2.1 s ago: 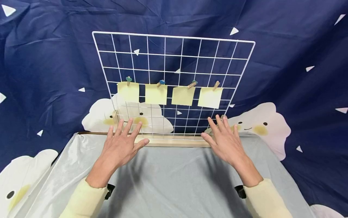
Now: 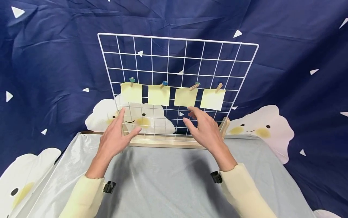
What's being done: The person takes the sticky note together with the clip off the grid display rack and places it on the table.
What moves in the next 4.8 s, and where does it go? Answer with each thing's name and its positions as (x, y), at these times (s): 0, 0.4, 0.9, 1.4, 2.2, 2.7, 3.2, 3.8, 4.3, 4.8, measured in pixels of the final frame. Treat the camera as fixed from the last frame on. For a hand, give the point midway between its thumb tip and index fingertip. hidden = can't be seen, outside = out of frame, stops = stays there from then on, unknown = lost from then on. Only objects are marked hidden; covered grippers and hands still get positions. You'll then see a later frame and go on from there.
left hand: (135, 116) (131, 112) (130, 110) (129, 107) (129, 101) stops
right hand: (189, 113) (183, 108) (176, 102) (167, 95) (150, 86) (143, 83) (137, 80) stops

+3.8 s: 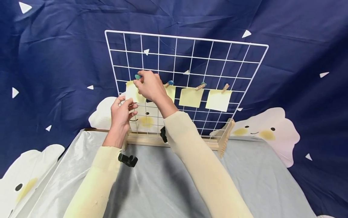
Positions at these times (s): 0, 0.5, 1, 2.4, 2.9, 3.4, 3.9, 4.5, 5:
yellow sticky note: (134, 93) (134, 92) (134, 92) (130, 98) (127, 103) (126, 107) (123, 116) (119, 126) (112, 132)
wooden clip with teal decoration: (137, 78) (137, 79) (136, 79) (161, 86) (175, 93) (189, 102) (197, 110) (208, 121) (221, 133)
left hand: (135, 99) (134, 97) (135, 98) (127, 104) (124, 109) (121, 113) (119, 124) (117, 132) (110, 138)
right hand: (140, 76) (141, 76) (142, 77) (167, 84) (181, 91) (195, 99) (204, 107) (215, 119) (228, 130)

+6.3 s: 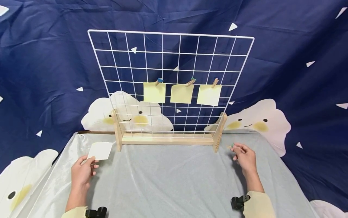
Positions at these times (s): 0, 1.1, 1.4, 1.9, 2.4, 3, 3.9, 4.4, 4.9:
yellow sticky note: (100, 151) (98, 159) stops
wooden clip with teal decoration: (231, 148) (231, 156) stops
left hand: (97, 156) (96, 164) (94, 165) (93, 164) (105, 156) (118, 141) (135, 124) (140, 116) (144, 107)
right hand: (238, 144) (239, 155) (240, 154) (240, 145) (228, 134) (218, 123) (202, 103) (191, 95) (180, 86)

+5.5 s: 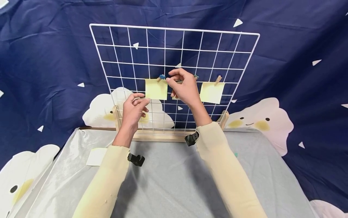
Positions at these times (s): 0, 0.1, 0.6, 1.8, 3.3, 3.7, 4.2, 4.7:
yellow sticky note: (156, 89) (156, 89) (156, 89) (156, 90) (145, 101) (141, 104) (137, 113) (133, 126)
wooden clip with blue decoration: (161, 78) (161, 78) (161, 77) (163, 76) (189, 89) (201, 102) (208, 112) (218, 126)
left hand: (151, 98) (151, 97) (150, 95) (149, 98) (138, 109) (135, 113) (131, 121) (128, 133)
right hand: (172, 77) (170, 77) (165, 76) (169, 74) (195, 87) (207, 99) (216, 110) (224, 124)

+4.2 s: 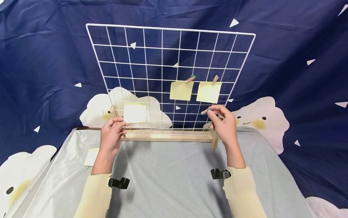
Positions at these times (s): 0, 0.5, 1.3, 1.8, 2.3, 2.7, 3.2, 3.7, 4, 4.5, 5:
yellow sticky note: (135, 113) (135, 124) (130, 136) (127, 144) (127, 150) (128, 150) (130, 150) stops
wooden clip with blue decoration: (206, 111) (215, 125) (226, 140) (230, 148) (230, 151) (230, 151) (227, 148) stops
left hand: (129, 121) (126, 133) (123, 144) (119, 152) (120, 157) (118, 158) (117, 159) (120, 153) (124, 148) (133, 141) (144, 130)
right hand: (213, 110) (221, 123) (232, 139) (236, 145) (238, 149) (238, 151) (237, 150) (236, 145) (233, 139) (225, 130) (218, 114)

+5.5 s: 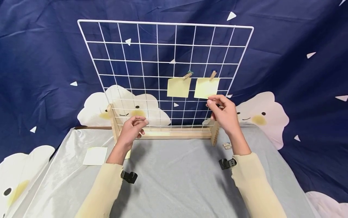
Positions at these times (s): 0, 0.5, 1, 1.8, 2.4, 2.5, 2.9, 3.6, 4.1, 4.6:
yellow sticky note: (179, 87) (179, 87) (179, 87) (178, 88) (173, 90) (171, 91) (164, 95) (153, 104) (148, 112) (145, 121)
wooden clip with green decoration: (188, 75) (188, 75) (188, 75) (188, 76) (192, 75) (194, 76) (198, 82) (206, 94) (213, 106) (216, 117)
left hand: (151, 120) (161, 109) (169, 100) (172, 96) (167, 99) (165, 100) (158, 104) (148, 113) (142, 121) (140, 131)
right hand: (212, 100) (205, 87) (200, 77) (194, 73) (199, 73) (200, 75) (204, 80) (212, 93) (220, 105) (222, 117)

